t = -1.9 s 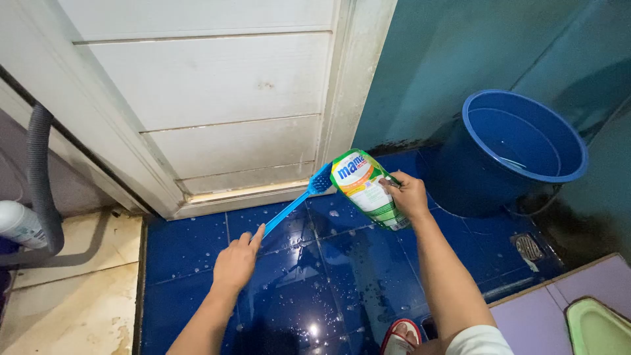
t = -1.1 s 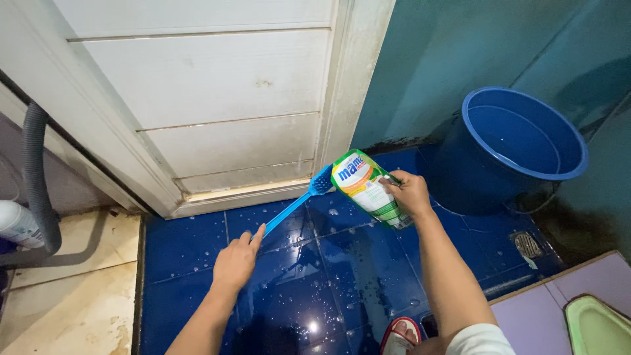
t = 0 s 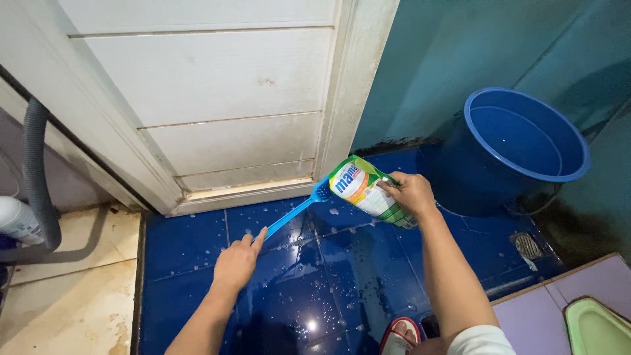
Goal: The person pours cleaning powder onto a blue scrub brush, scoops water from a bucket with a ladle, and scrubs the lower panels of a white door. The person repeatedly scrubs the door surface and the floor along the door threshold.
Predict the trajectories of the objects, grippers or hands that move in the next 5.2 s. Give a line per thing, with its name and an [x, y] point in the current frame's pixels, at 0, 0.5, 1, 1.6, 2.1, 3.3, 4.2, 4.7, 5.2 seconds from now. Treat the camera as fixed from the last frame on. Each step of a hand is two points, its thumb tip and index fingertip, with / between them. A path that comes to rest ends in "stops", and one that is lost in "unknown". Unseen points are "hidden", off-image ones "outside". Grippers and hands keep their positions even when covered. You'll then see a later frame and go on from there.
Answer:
blue long-handled scrub brush: [296, 211] [296, 211] [296, 212] [296, 211] [296, 208] [299, 209] [385, 208] [459, 241] [446, 237]
green and white Mama detergent pouch: [371, 192] [372, 193] [374, 193] [374, 193] [378, 188] [380, 184] [484, 207] [569, 289] [583, 311]
left hand: [245, 251]/[264, 231] [245, 253]/[263, 232] [244, 254]/[263, 233] [245, 253]/[264, 233] [245, 251]/[264, 229] [264, 252]/[268, 235] [345, 246]/[351, 225] [410, 267]/[418, 249] [399, 262]/[408, 246]
right hand: [378, 184]/[385, 186] [382, 185]/[387, 186] [383, 185]/[388, 189] [382, 185]/[389, 190] [389, 181]/[396, 185] [392, 179]/[396, 184] [498, 211]/[497, 211] [588, 301]/[586, 300] [618, 322]/[616, 330]

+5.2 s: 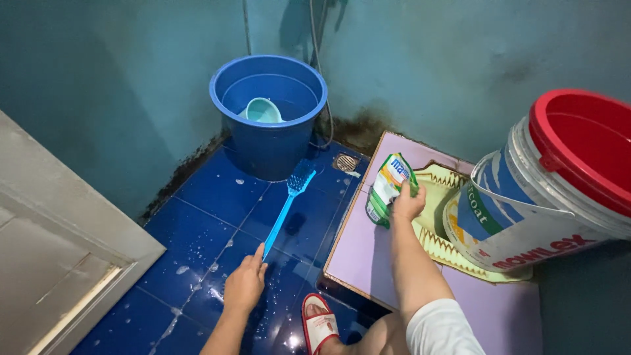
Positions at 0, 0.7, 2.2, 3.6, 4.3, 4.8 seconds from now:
blue long-handled scrub brush: [283, 213] [232, 202] [193, 131] [132, 171] [53, 333] [75, 347]
green and white Mama detergent pouch: [390, 188] [388, 175] stops
light teal plastic water ladle: [261, 112] [261, 112] [255, 127] [179, 59] [179, 273] [174, 308]
left hand: [264, 266]/[262, 245] [223, 259]/[214, 245] [190, 171]/[181, 164] [143, 224]/[128, 215] outside outside
right hand: [407, 181]/[410, 185] [301, 143]/[304, 135] [269, 125]/[272, 124] [205, 91]/[212, 89] [203, 286]/[204, 290] [194, 266]/[195, 267]

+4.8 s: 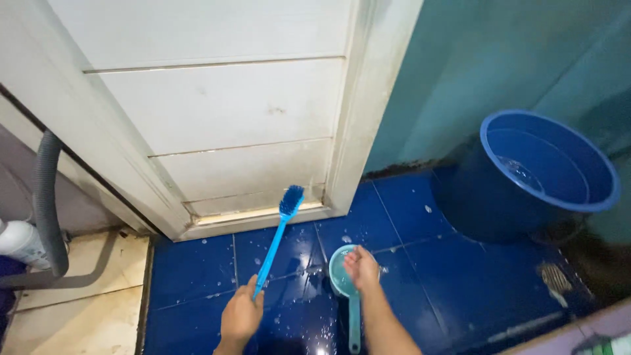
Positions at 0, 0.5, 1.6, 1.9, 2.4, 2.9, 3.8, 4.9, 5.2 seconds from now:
blue long-handled scrub brush: [277, 239] [269, 243] [260, 243] [257, 255] [279, 247] [280, 251] [281, 177] [336, 140] [326, 143]
left hand: [261, 293]/[255, 276] [254, 296]/[250, 282] [246, 297]/[242, 281] [244, 304]/[239, 291] [260, 296]/[255, 282] [254, 300]/[254, 281] [285, 265]/[272, 237] [199, 206]/[191, 199] [208, 207]/[199, 202]
right hand: [355, 249]/[354, 250] [346, 176]/[333, 165] [337, 143]/[332, 132] [370, 250]/[368, 253] [379, 155]/[369, 146] [359, 264]/[357, 262] [289, 223]/[294, 200] [326, 177]/[333, 161] [323, 179]/[325, 163]

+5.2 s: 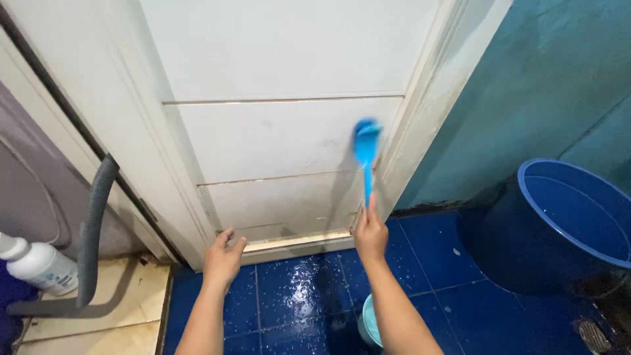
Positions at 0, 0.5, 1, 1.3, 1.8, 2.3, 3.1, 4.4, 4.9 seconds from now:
blue long-handled scrub brush: [368, 179] [346, 182] [333, 204] [347, 177] [286, 179] [300, 196] [254, 194] [366, 191] [357, 205]
left hand: [245, 238]/[233, 231] [244, 239]/[233, 233] [244, 235]/[233, 227] [241, 236]/[229, 228] [237, 232]/[227, 224] [232, 234]/[221, 225] [235, 232]/[225, 223] [236, 233]/[227, 225] [240, 235]/[229, 227]
right hand: [363, 216]/[366, 199] [346, 220]/[351, 202] [338, 232]/[340, 213] [345, 215]/[350, 196] [304, 213]/[302, 197] [311, 222]/[308, 204] [272, 220]/[267, 203] [351, 206]/[363, 192] [347, 225]/[358, 210]

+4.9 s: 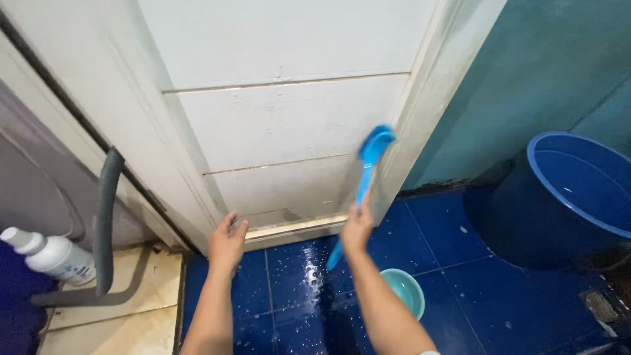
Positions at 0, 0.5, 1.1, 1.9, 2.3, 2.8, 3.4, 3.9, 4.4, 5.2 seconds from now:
blue long-handled scrub brush: [363, 187] [319, 181] [364, 166] [320, 167] [248, 174] [354, 147] [321, 152] [306, 153] [341, 188] [351, 202]
left hand: [247, 221]/[236, 214] [261, 214]/[251, 206] [257, 216]/[248, 208] [239, 219]/[229, 209] [251, 212]/[240, 203] [248, 211]/[238, 204] [244, 210]/[234, 204] [236, 214]/[226, 207] [227, 224]/[216, 216] [259, 213]/[250, 205]
right hand: [352, 208]/[364, 193] [329, 205]/[335, 185] [348, 187]/[362, 171] [309, 192]/[317, 174] [260, 203]/[258, 189] [343, 169]/[340, 171] [331, 167]/[328, 172] [313, 167]/[303, 171] [334, 203]/[333, 208] [351, 213]/[347, 220]

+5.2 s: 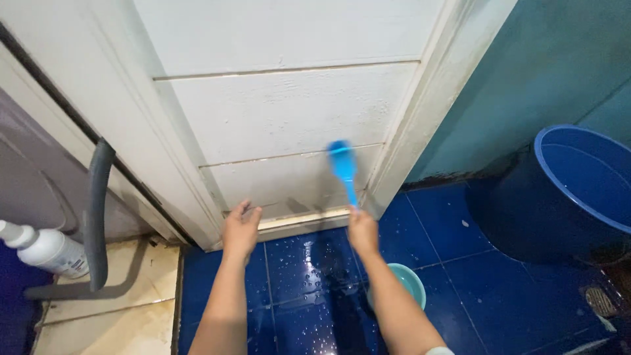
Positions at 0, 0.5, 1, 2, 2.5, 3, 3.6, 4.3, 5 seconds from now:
blue long-handled scrub brush: [352, 197] [343, 201] [247, 212] [248, 199] [249, 203] [327, 188] [396, 159] [386, 158] [361, 197]
left hand: [257, 209]/[248, 201] [246, 212]/[236, 205] [243, 211]/[234, 206] [218, 216]/[208, 208] [215, 217]/[207, 211] [226, 220]/[217, 211] [222, 219]/[213, 211] [245, 216]/[236, 207] [246, 213]/[237, 205]
right hand: [352, 209]/[347, 216] [336, 211]/[333, 217] [252, 225]/[266, 235] [255, 212]/[265, 224] [254, 219]/[270, 230] [332, 197]/[332, 207] [393, 176]/[403, 166] [384, 174]/[390, 150] [361, 205]/[366, 180]

